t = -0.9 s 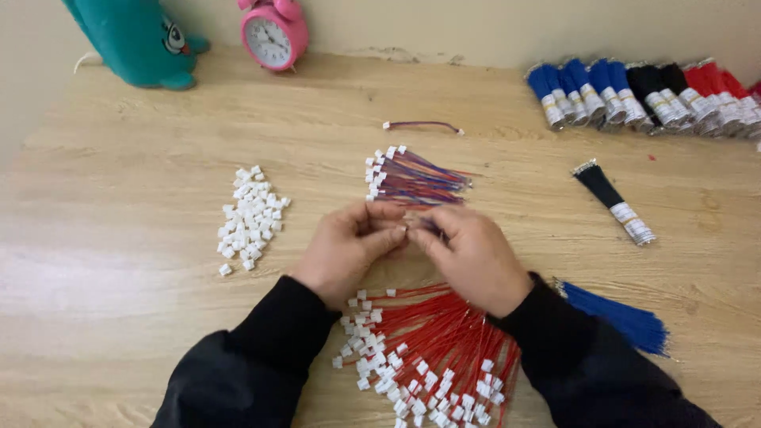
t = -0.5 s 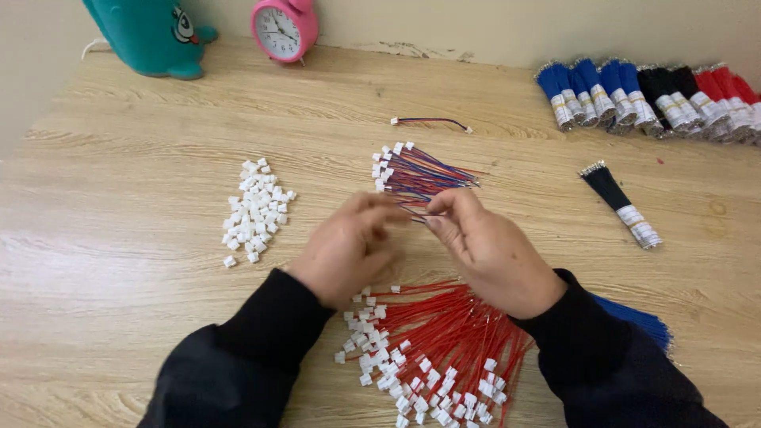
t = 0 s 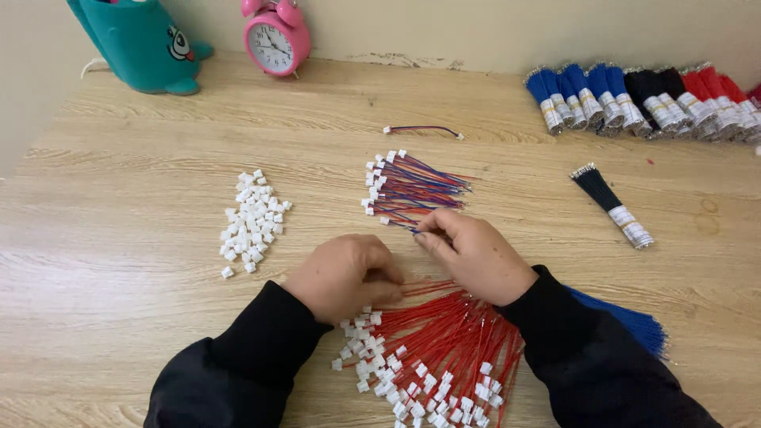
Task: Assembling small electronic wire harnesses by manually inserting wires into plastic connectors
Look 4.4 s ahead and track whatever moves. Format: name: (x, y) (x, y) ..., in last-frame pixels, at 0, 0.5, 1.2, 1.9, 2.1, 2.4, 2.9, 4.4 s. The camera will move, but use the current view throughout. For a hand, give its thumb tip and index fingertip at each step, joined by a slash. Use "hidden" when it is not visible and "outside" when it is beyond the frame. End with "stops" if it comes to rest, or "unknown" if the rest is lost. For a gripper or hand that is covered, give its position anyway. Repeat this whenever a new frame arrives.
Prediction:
red wire with white connector: (423, 285) (403, 242) (408, 242) (407, 238) (407, 239) (406, 240) (407, 241) (416, 221)
small bunch of blue wires: (423, 233) (414, 239) (433, 230) (436, 233) (437, 234) (434, 234) (434, 235) (409, 271)
left hand: (400, 298)/(399, 285) (398, 246)/(403, 236) (401, 240)/(407, 234) (390, 227)/(400, 230) (391, 227)/(400, 229) (389, 225)/(399, 228) (389, 226)/(399, 231) (383, 227)/(386, 204)
right hand: (425, 237)/(417, 234) (418, 242)/(410, 244) (416, 239)/(415, 235) (417, 241)/(417, 238) (415, 242)/(419, 240) (415, 239)/(418, 237) (417, 240)/(418, 236) (403, 289)/(419, 278)

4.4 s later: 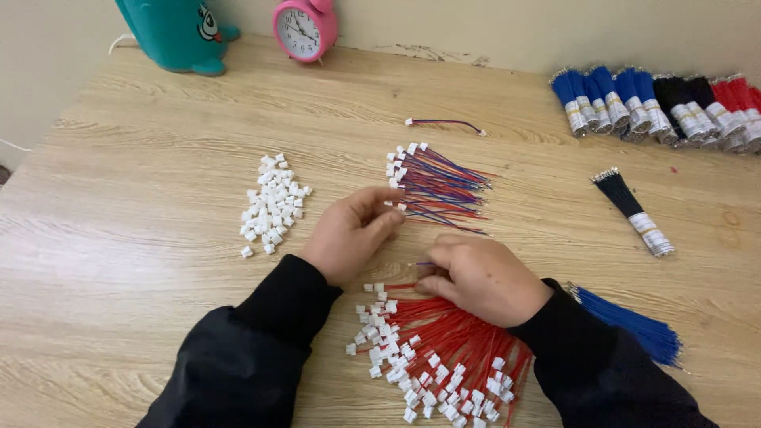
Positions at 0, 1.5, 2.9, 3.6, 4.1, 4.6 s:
red wire with white connector: (435, 215) (422, 198) stops
red wire with white connector: (410, 285) (422, 233) (423, 238) (424, 241) (426, 242) (442, 220)
small bunch of blue wires: (426, 264) (448, 226) (452, 230) (455, 233) (457, 235) (462, 224)
left hand: (401, 218)/(405, 196) (404, 216)/(413, 213) (407, 226)/(413, 219) (409, 228)/(415, 223) (413, 229)/(417, 223) (411, 229)/(414, 217)
right hand: (419, 281)/(435, 272) (430, 239)/(435, 241) (440, 230)/(434, 228) (436, 233)/(437, 235) (438, 235)/(441, 239) (440, 220)/(442, 225)

